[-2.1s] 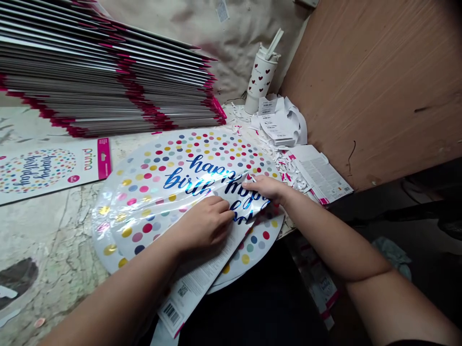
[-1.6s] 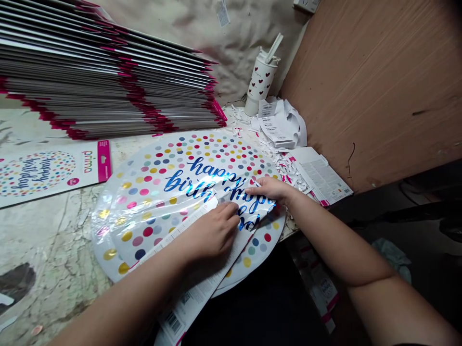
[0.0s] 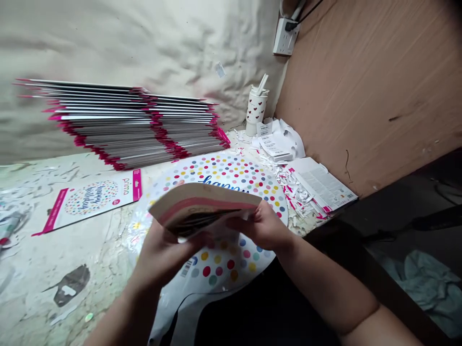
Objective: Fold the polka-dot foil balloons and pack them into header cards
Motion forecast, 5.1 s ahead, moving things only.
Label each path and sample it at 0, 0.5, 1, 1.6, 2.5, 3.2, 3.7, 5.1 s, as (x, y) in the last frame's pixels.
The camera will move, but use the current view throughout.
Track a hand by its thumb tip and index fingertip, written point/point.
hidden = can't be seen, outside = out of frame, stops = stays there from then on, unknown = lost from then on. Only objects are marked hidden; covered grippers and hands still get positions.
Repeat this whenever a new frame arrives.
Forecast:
pink and white header card sleeve: (206, 213) (230, 260) (230, 262) (210, 238) (213, 223) (217, 212) (202, 216) (81, 201)
left hand: (210, 230)/(206, 210) (208, 238)/(211, 247) (216, 251)/(216, 277) (203, 248)/(206, 265) (211, 280)/(221, 265) (199, 233)/(199, 228) (195, 239)/(194, 244) (61, 227)/(76, 210)
right hand: (229, 224)/(221, 212) (230, 198)/(231, 205) (216, 235)/(215, 239) (289, 241)/(279, 235) (246, 265)/(235, 259) (236, 245)/(219, 230) (213, 250)/(206, 242) (232, 228)/(224, 220)

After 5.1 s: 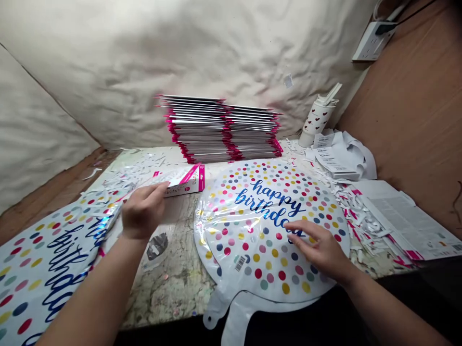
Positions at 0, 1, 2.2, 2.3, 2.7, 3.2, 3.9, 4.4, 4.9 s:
polka-dot happy birthday foil balloon: (269, 216) (272, 220) (270, 218) (267, 214) (265, 217) (263, 187) (265, 195) (257, 198) (236, 195)
left hand: (163, 198)/(171, 187) (271, 292)/(271, 282) (234, 258)/(245, 248) (233, 256)/(245, 250) (230, 253)/(241, 245) (226, 195)/(219, 191) (241, 238)/(240, 216) (286, 236)/(270, 208) (254, 228)/(249, 226)
right hand: (291, 238)/(284, 227) (296, 273)/(291, 275) (295, 283)/(277, 257) (324, 267)/(306, 235) (347, 264)/(326, 241) (319, 190)/(317, 192) (279, 225)/(279, 204) (316, 184)/(322, 178) (228, 235)/(213, 224)

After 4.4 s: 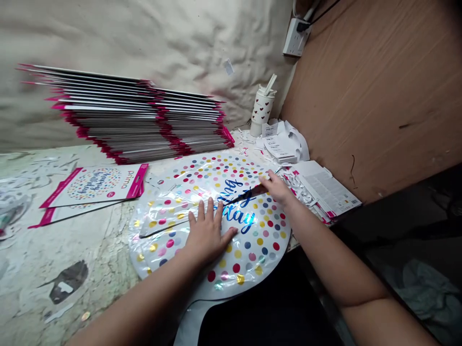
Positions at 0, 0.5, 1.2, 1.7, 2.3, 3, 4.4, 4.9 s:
polka-dot happy birthday foil balloon: (206, 195) (179, 196) (204, 156) (201, 244) (208, 238) (210, 245) (203, 232) (196, 230)
left hand: (237, 227)/(221, 203) (202, 228)/(198, 227) (185, 253)/(178, 222) (119, 208)/(142, 222) (139, 184)/(187, 190) (162, 240)/(166, 226) (217, 209)/(221, 191) (223, 211)/(220, 191)
right hand: (259, 173)/(267, 166) (173, 243)/(152, 235) (224, 161)/(218, 160) (237, 260)/(221, 258) (239, 263)/(222, 264) (232, 232)/(222, 238) (250, 232)/(241, 222) (244, 215)/(236, 207)

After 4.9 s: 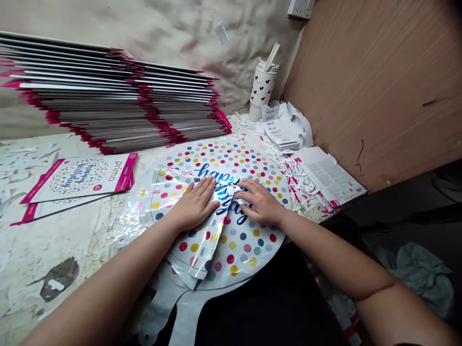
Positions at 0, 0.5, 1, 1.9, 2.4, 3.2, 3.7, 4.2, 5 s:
polka-dot happy birthday foil balloon: (191, 223) (192, 223) (187, 222) (197, 219) (196, 218) (204, 214) (206, 222) (200, 224) (203, 213)
left hand: (219, 203)/(216, 181) (214, 196)/(214, 180) (209, 196)/(214, 184) (203, 195)/(194, 172) (203, 195)/(181, 168) (233, 192)/(234, 172) (201, 201)/(206, 187) (146, 201)/(149, 194) unknown
right hand: (241, 206)/(233, 198) (232, 198)/(225, 189) (225, 198)/(223, 197) (236, 181)/(230, 185) (238, 180)/(234, 181) (238, 209)/(243, 190) (253, 228)/(234, 231) (251, 230)/(233, 233) (232, 183)/(236, 193)

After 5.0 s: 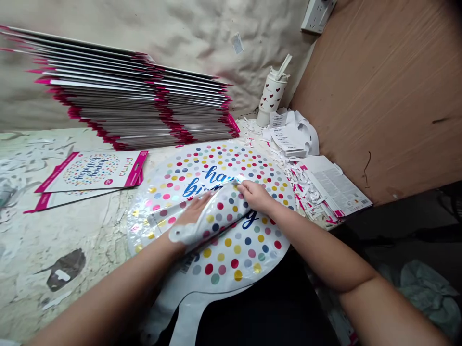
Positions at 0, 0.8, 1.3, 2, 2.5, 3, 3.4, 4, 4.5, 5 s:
polka-dot happy birthday foil balloon: (209, 213) (208, 212) (222, 211) (241, 217) (238, 215) (236, 216) (203, 203) (269, 182) (263, 195) (264, 213)
pink and white header card sleeve: (335, 186) (335, 186) (335, 186) (335, 186) (335, 186) (338, 183) (305, 195) (260, 231) (224, 259) (217, 261)
right hand: (239, 186)/(242, 196) (232, 224)/(229, 197) (251, 225)/(256, 200) (258, 222)/(261, 229) (239, 219)/(238, 201) (331, 222)/(333, 186) (302, 234)/(289, 214) (270, 189)/(269, 184) (266, 198)/(267, 192) (267, 219)/(266, 214)

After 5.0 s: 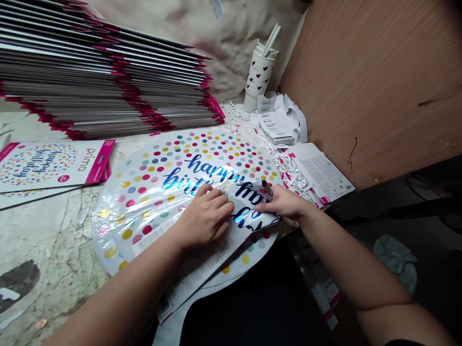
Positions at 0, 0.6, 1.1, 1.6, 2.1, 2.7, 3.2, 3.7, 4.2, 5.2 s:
polka-dot happy birthday foil balloon: (251, 205) (244, 208) (233, 196) (200, 184) hidden hidden hidden hidden hidden hidden
pink and white header card sleeve: (199, 261) (200, 261) (211, 229) (199, 182) (198, 205) (223, 255) (220, 252) (183, 192) (161, 236) (180, 213)
left hand: (228, 218)/(227, 219) (229, 219)/(230, 220) (216, 200)/(219, 198) unknown
right hand: (254, 212)/(253, 206) (239, 199)/(243, 198) (241, 210)/(237, 193) (224, 211)/(225, 171) (233, 207)/(229, 174) (199, 224)/(201, 228) (204, 211)/(200, 213) (227, 235)/(215, 201) (224, 219)/(219, 216) (213, 237)/(200, 228)

